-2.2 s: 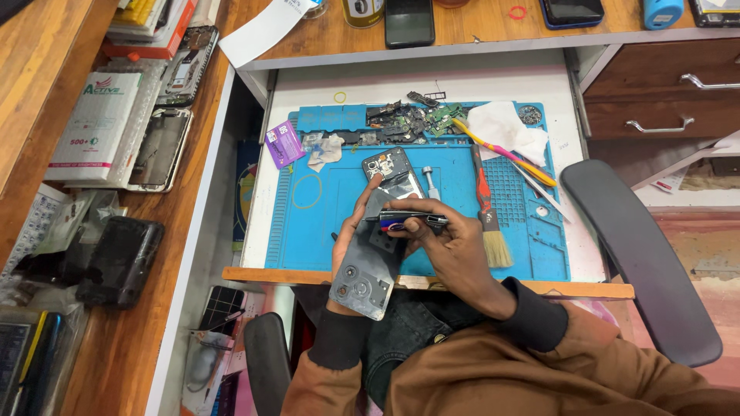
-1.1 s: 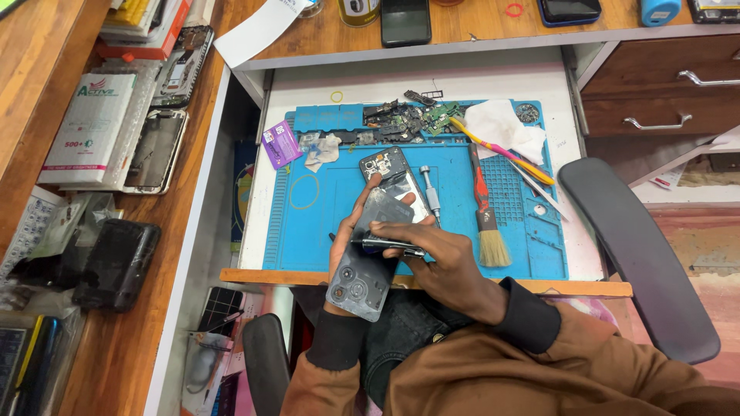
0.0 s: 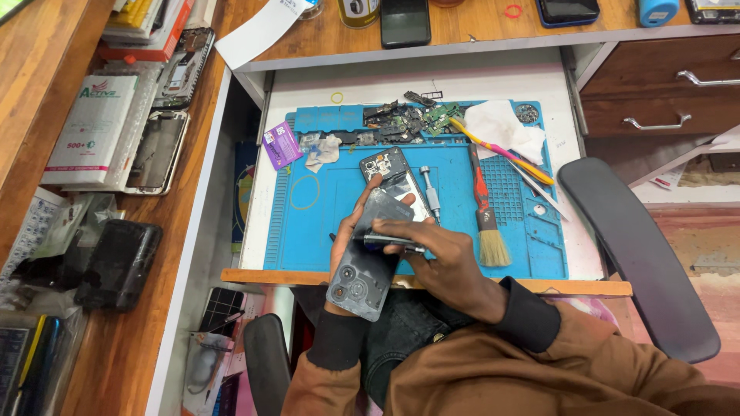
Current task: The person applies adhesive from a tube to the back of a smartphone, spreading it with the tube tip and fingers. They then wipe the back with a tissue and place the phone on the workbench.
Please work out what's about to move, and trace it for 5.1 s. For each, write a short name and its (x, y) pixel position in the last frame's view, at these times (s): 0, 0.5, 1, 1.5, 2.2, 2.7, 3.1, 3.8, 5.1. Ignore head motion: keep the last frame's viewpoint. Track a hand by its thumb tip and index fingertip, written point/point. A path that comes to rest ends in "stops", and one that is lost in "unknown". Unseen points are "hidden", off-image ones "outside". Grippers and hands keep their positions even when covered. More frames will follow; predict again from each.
black, red and blue adhesive tube: (392, 243) (391, 242) (393, 238) (395, 236) (394, 236) (397, 233) (409, 213) (402, 224) (413, 209)
right hand: (400, 250)/(380, 227) (398, 251)/(379, 225) (403, 247)/(381, 222) (401, 245)/(384, 218) (406, 245)/(383, 220) (406, 242)/(388, 216) (406, 222)/(393, 198) (411, 235)/(390, 208) (424, 219)/(401, 191)

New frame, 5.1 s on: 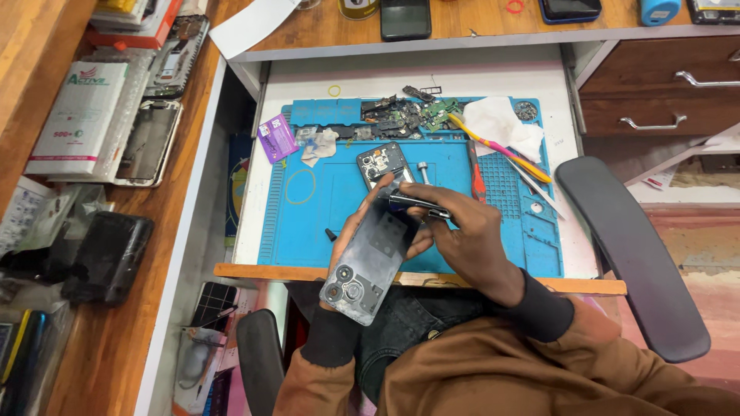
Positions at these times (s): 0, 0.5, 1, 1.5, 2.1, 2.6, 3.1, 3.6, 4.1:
dark gray phone back cover: (371, 254) (372, 257) (372, 256) (373, 257) (377, 257) (378, 257) (377, 256) (373, 258) (349, 246)
black, red and blue adhesive tube: (417, 206) (410, 219) (409, 220) (415, 211) (424, 201) (424, 204) (422, 203) (452, 185) (463, 178)
left hand: (360, 203)/(390, 175) (362, 200)/(392, 175) (363, 201)/(393, 174) (365, 198)/(394, 171) (368, 203)/(396, 178) (368, 204)/(395, 178) (367, 202)/(395, 176) (353, 199)/(395, 182) (298, 218)/(313, 183)
right hand: (428, 216)/(406, 187) (421, 224)/(396, 200) (424, 228)/(396, 202) (423, 220)/(404, 195) (436, 210)/(414, 183) (433, 213)/(413, 186) (434, 213)/(412, 185) (449, 182)/(438, 167) (473, 172)/(452, 164)

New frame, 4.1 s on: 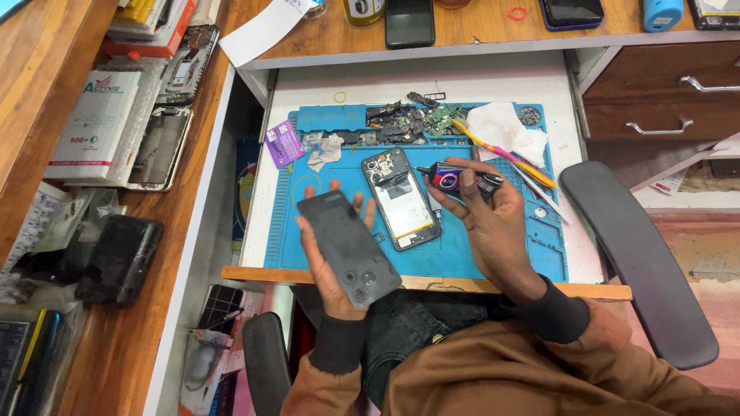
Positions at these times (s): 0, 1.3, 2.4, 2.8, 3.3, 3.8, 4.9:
dark gray phone back cover: (348, 248) (388, 242) (395, 243) (397, 244) stops
black, red and blue adhesive tube: (460, 179) (409, 236) (395, 255) (397, 251) (398, 250) (403, 237) (404, 236)
left hand: (297, 221)/(312, 186) (428, 278)/(354, 174) (426, 282)/(363, 179) (426, 283)/(366, 179) (429, 287)/(366, 180) (431, 290)/(371, 182) (434, 290)/(373, 181)
right hand: (469, 174)/(449, 166) (414, 243)/(391, 214) (401, 256)/(376, 240) (398, 254)/(381, 236) (400, 251)/(383, 233) (402, 243)/(384, 222) (403, 241)/(385, 222)

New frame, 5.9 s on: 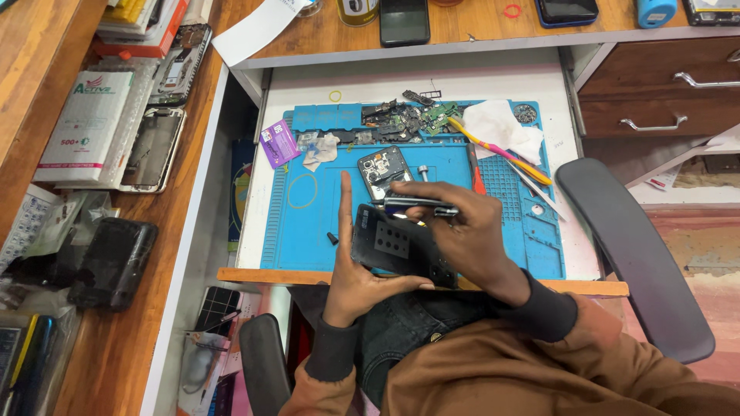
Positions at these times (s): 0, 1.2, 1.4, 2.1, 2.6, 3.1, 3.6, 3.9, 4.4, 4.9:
black, red and blue adhesive tube: (417, 206) (401, 234) (403, 234) (407, 218) (409, 217) (424, 198) (425, 198) (425, 195) (411, 194) (423, 192)
left hand: (429, 282)/(340, 178) (431, 284)/(352, 178) (431, 286)/(355, 179) (431, 287)/(356, 178) (431, 287)/(357, 179) (433, 287)/(355, 176) (432, 281)/(358, 177) (432, 283)/(363, 180) stops
right hand: (417, 206)/(400, 183) (404, 235)/(381, 220) (402, 232)/(383, 217) (410, 218)/(388, 202) (415, 217)/(388, 201) (420, 200)/(404, 179) (413, 202)/(403, 182) (414, 199)/(407, 180) (459, 176)/(405, 160) (455, 171)/(423, 178)

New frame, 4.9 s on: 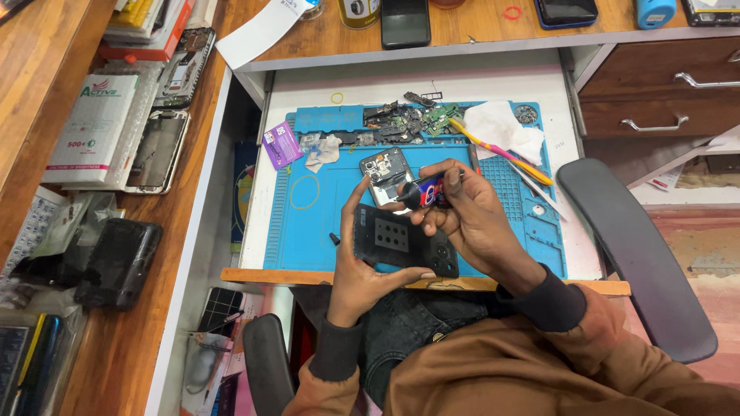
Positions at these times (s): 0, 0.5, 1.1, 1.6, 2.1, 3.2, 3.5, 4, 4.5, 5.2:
dark gray phone back cover: (405, 242) (405, 242) (404, 242) (403, 243) (404, 244) (396, 232) (412, 238) (401, 266) (373, 242) (377, 240)
black, red and blue adhesive tube: (425, 192) (423, 189) (417, 200) (403, 213) (404, 212) (463, 165) (469, 157) (440, 182) (453, 184) (395, 243)
left hand: (433, 276)/(366, 180) (435, 277)/(370, 180) (433, 275)/(364, 179) (434, 277)/(356, 177) (434, 278)/(351, 178) (429, 267)/(329, 200) (337, 311)/(336, 193) (369, 241)/(402, 189) (344, 221)/(369, 179) (350, 219)/(372, 179)
right hand: (457, 171)/(425, 178) (440, 182)/(409, 169) (416, 203)/(399, 183) (408, 216)/(389, 193) (412, 216)/(391, 192) (485, 159)/(448, 148) (496, 151)/(451, 144) (456, 171)/(426, 169) (461, 181)/(439, 167) (391, 252)/(377, 226)

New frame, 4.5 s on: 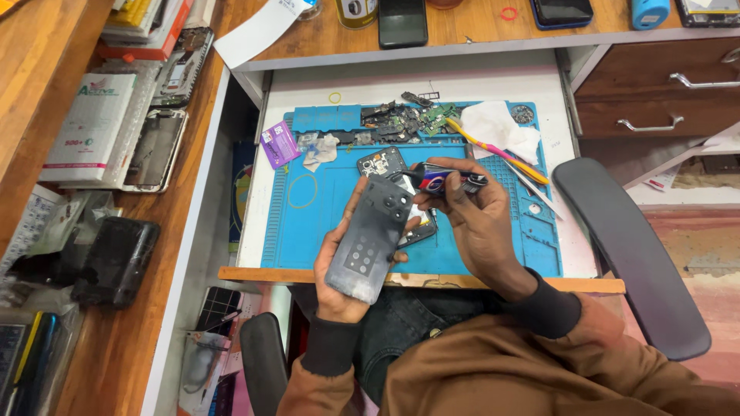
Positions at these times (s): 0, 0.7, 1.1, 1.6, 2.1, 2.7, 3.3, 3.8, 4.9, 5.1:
black, red and blue adhesive tube: (449, 180) (391, 240) (380, 263) (369, 279) (371, 278) (373, 278) (375, 275) (377, 269) (384, 257) (388, 250)
right hand: (456, 178)/(435, 164) (387, 249)/(373, 224) (379, 278)/(362, 250) (377, 283)/(353, 266) (382, 281)/(356, 265) (380, 282)/(358, 264) (378, 284)/(360, 263) (382, 279)/(365, 257) (387, 267)/(370, 245) (386, 259)/(370, 238)

